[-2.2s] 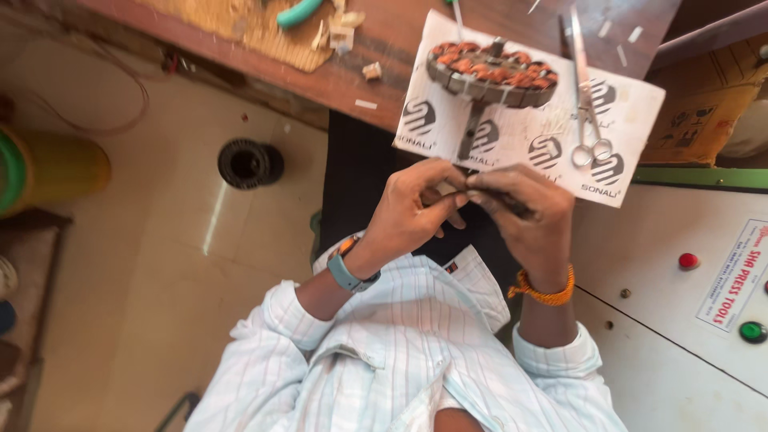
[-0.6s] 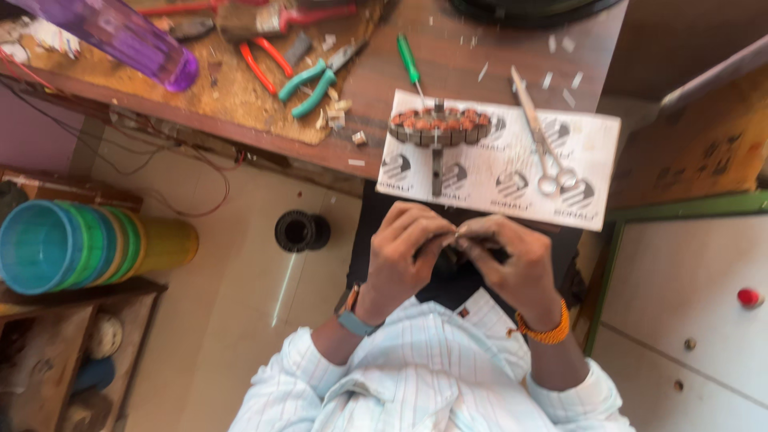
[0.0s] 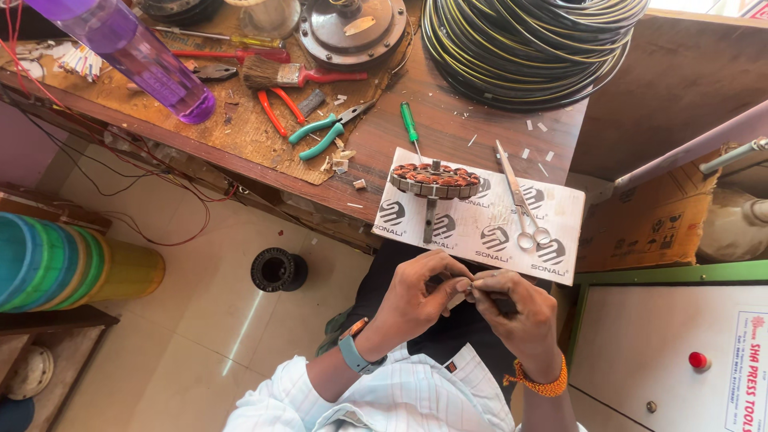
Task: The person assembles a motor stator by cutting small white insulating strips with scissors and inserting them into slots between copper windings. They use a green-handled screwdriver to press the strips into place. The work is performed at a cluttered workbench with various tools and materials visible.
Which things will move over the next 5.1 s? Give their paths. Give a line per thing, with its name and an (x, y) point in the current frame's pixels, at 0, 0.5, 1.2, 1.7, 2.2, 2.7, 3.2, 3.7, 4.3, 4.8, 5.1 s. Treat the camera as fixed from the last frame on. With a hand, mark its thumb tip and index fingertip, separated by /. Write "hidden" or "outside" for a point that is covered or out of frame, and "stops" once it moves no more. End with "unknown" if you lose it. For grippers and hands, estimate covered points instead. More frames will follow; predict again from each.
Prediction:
small white insulating strip: (469, 288) (505, 303) (494, 273) (494, 275) (472, 270) (438, 262) (451, 266) (451, 254) hidden hidden hidden
left hand: (467, 285)/(468, 280) (501, 304)/(501, 301) (484, 274)/(482, 271) (494, 280)/(494, 264) (458, 268)/(463, 257) (431, 267)/(429, 258) (445, 268)/(443, 263) (437, 261)/(441, 252) (440, 249)/(436, 245) (426, 252)/(421, 242) (427, 253)/(422, 241)
right hand: (473, 292)/(481, 284) (505, 310)/(521, 304) (500, 272)/(502, 264) (504, 279)/(502, 270) (477, 264)/(487, 254) (442, 266)/(446, 260) (453, 269)/(457, 262) (456, 258)/(460, 248) (458, 245)/(457, 241) (442, 252)/(446, 244) (439, 252)/(445, 248)

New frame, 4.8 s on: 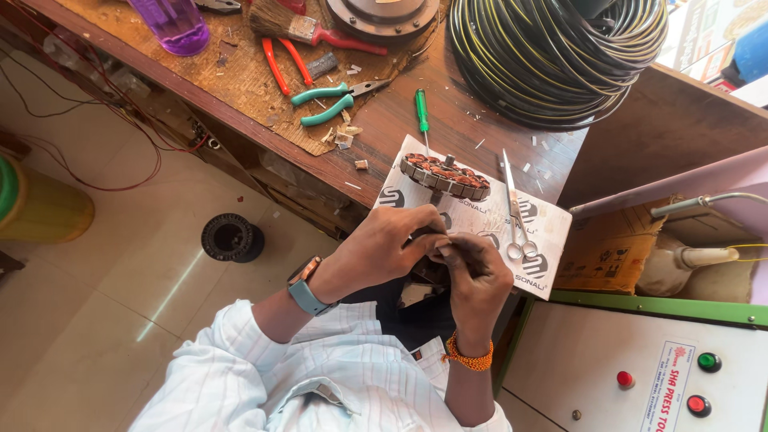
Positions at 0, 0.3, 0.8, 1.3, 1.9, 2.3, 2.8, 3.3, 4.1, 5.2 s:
motor stator with copper windings: (445, 178) (445, 178) (445, 178) (445, 178) (445, 178) (457, 189) (458, 175) (459, 175) (466, 171) (454, 174)
small white insulating strip: hidden hidden hidden hidden (489, 278) (506, 279) (504, 253) (472, 203) (467, 200) (472, 184)
left hand: (439, 242)/(435, 231) (438, 243)/(437, 230) (453, 306)/(460, 286) (439, 290)/(447, 282) (446, 231)/(484, 203) (456, 205)/(493, 178) (462, 198)/(474, 120) (459, 197)/(474, 137) (457, 187)/(483, 158) (465, 189)/(478, 163)
right hand: (446, 244)/(451, 238) (443, 244)/(449, 241) (469, 289)/(461, 292) (458, 286)/(443, 291) (493, 281)/(490, 275) (511, 289)/(508, 278) (515, 258)/(519, 256) (471, 200)/(481, 201) (469, 198)/(479, 200) (479, 184)/(488, 186)

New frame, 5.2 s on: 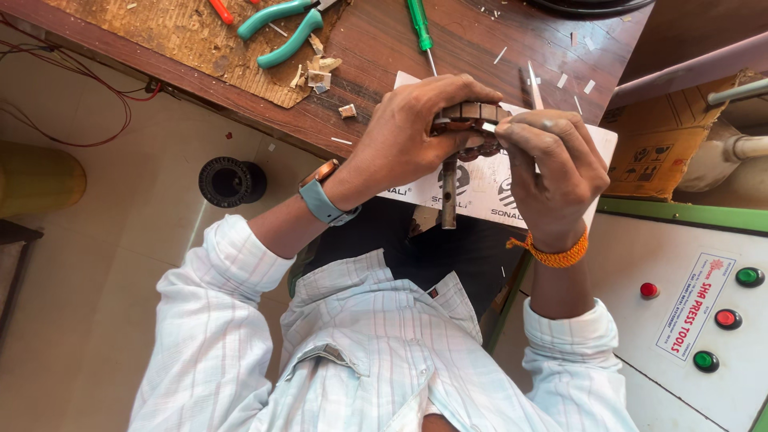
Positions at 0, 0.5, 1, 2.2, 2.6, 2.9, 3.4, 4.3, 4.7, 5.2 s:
motor stator with copper windings: (464, 121) (461, 123) (473, 125) (446, 140) (468, 143) (483, 146) (480, 146) (458, 134) (438, 166) (434, 157)
small white insulating strip: (488, 127) (482, 126) (506, 129) (492, 143) (495, 152) (500, 155) (497, 149) (481, 162) (474, 168) (464, 188)
left hand: (479, 135)/(495, 97) (485, 140)/(499, 97) (489, 146)/(499, 102) (482, 150)/(489, 103) (483, 152)/(485, 124) (487, 154)/(492, 129) (487, 153)/(486, 128) (487, 142)/(475, 113) (470, 182)/(480, 132) (468, 193)/(448, 145)
right hand: (497, 125)/(511, 129) (493, 126)/(503, 130) (517, 122)/(529, 124) (500, 143)/(514, 143) (503, 151)/(516, 153) (507, 152)/(518, 156) (505, 151)/(512, 151) (489, 137)/(490, 134) (466, 179)/(497, 131) (459, 192)/(482, 145)

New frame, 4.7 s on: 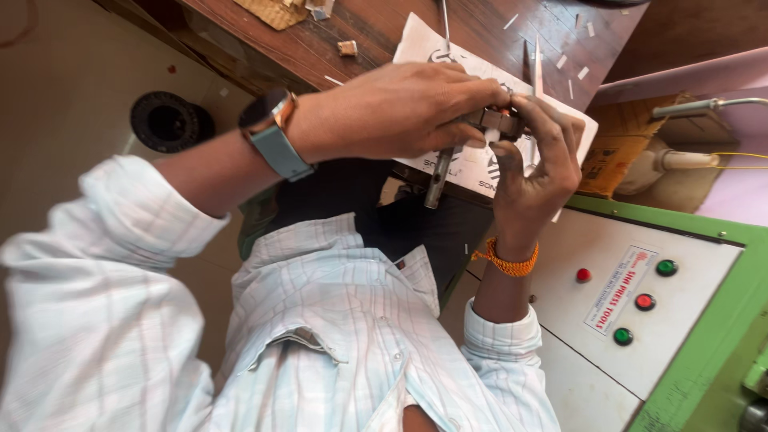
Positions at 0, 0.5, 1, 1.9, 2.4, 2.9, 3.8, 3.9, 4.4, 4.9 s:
motor stator with copper windings: (486, 121) (470, 127) (464, 124) (480, 113) (486, 68) (484, 53) (485, 53) (486, 53) (491, 53) (482, 53)
small white insulating strip: (492, 137) (476, 156) (475, 151) hidden hidden hidden hidden hidden hidden hidden
green-handled screwdriver: (444, 14) (444, 14) (444, 14) (444, 14) (444, 14) outside (575, 149) (573, 138) (590, 121) (581, 121)
left hand: (481, 151)/(500, 100) (478, 163)/(469, 108) (476, 161)/(461, 116) (490, 140)/(476, 96) (457, 94)/(482, 54) (458, 92)/(493, 40) (471, 107)/(501, 48) (472, 108)/(505, 49) (470, 97)/(500, 48) (473, 106)/(504, 48)
right hand: (488, 145)/(518, 102) (476, 158)/(498, 115) (475, 157)/(488, 133) (494, 130)/(500, 108) (575, 76)/(547, 32) outside (543, 142)/(577, 127) (538, 132)/(573, 119) (553, 112)/(541, 88) (557, 117)/(536, 96)

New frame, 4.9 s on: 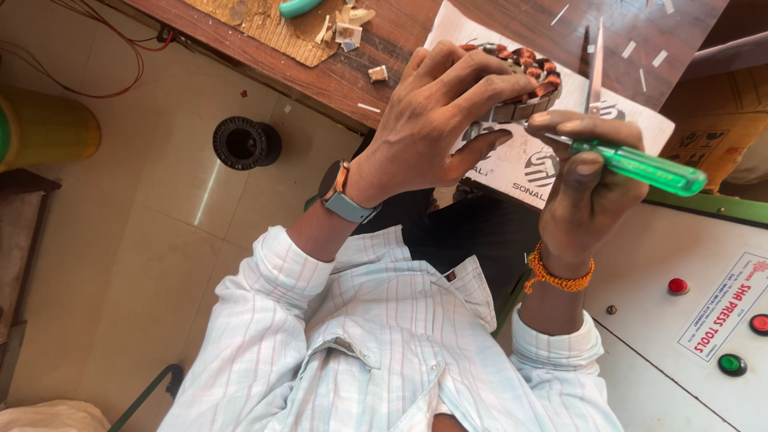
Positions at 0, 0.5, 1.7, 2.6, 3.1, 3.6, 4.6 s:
motor stator with copper windings: (509, 86) (510, 81) (508, 93) (516, 85) (507, 95) (526, 90) (542, 102)
green-handled screwdriver: (626, 162) (610, 170) (638, 163) (640, 140) (684, 162) (713, 201) (642, 208)
left hand: (506, 139)/(530, 84) (515, 135)/(538, 77) (512, 147)/(548, 79) (482, 149)/(534, 90) (489, 152)/(514, 91) (504, 125)/(530, 91) (526, 146)/(561, 99)
right hand: (593, 162)/(576, 128) (571, 161)/(569, 128) (588, 145)/(608, 123) (577, 131)/(598, 104) (651, 152)/(633, 124) (674, 193)/(659, 162) (598, 181)/(611, 153)

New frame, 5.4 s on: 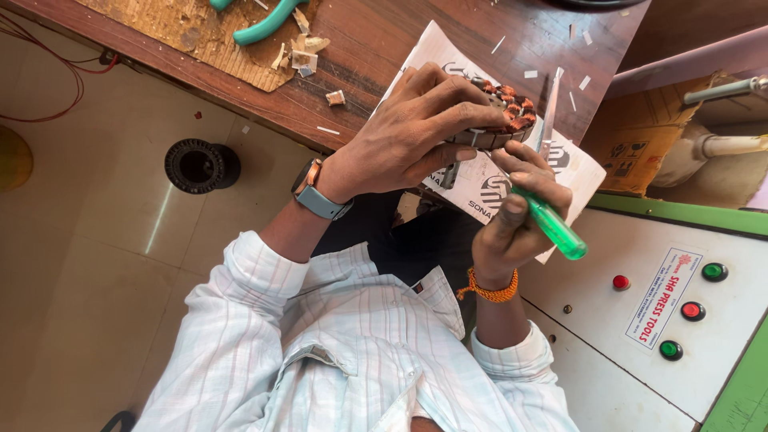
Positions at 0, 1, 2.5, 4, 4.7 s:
motor stator with copper windings: (487, 114) (485, 106) (474, 105) (463, 92) (462, 91)
green-handled screwdriver: (545, 218) (593, 158) (540, 222) (475, 34) (475, 34)
left hand: (478, 159)/(505, 116) (474, 149)/(498, 98) (467, 133)/(500, 105) (467, 129)/(469, 103) (343, 95)/(332, 90)
right hand: (519, 198)/(526, 170) (583, 162)/(569, 137) (516, 191)/(525, 172) (478, 134)/(479, 69) (533, 188)/(550, 165)

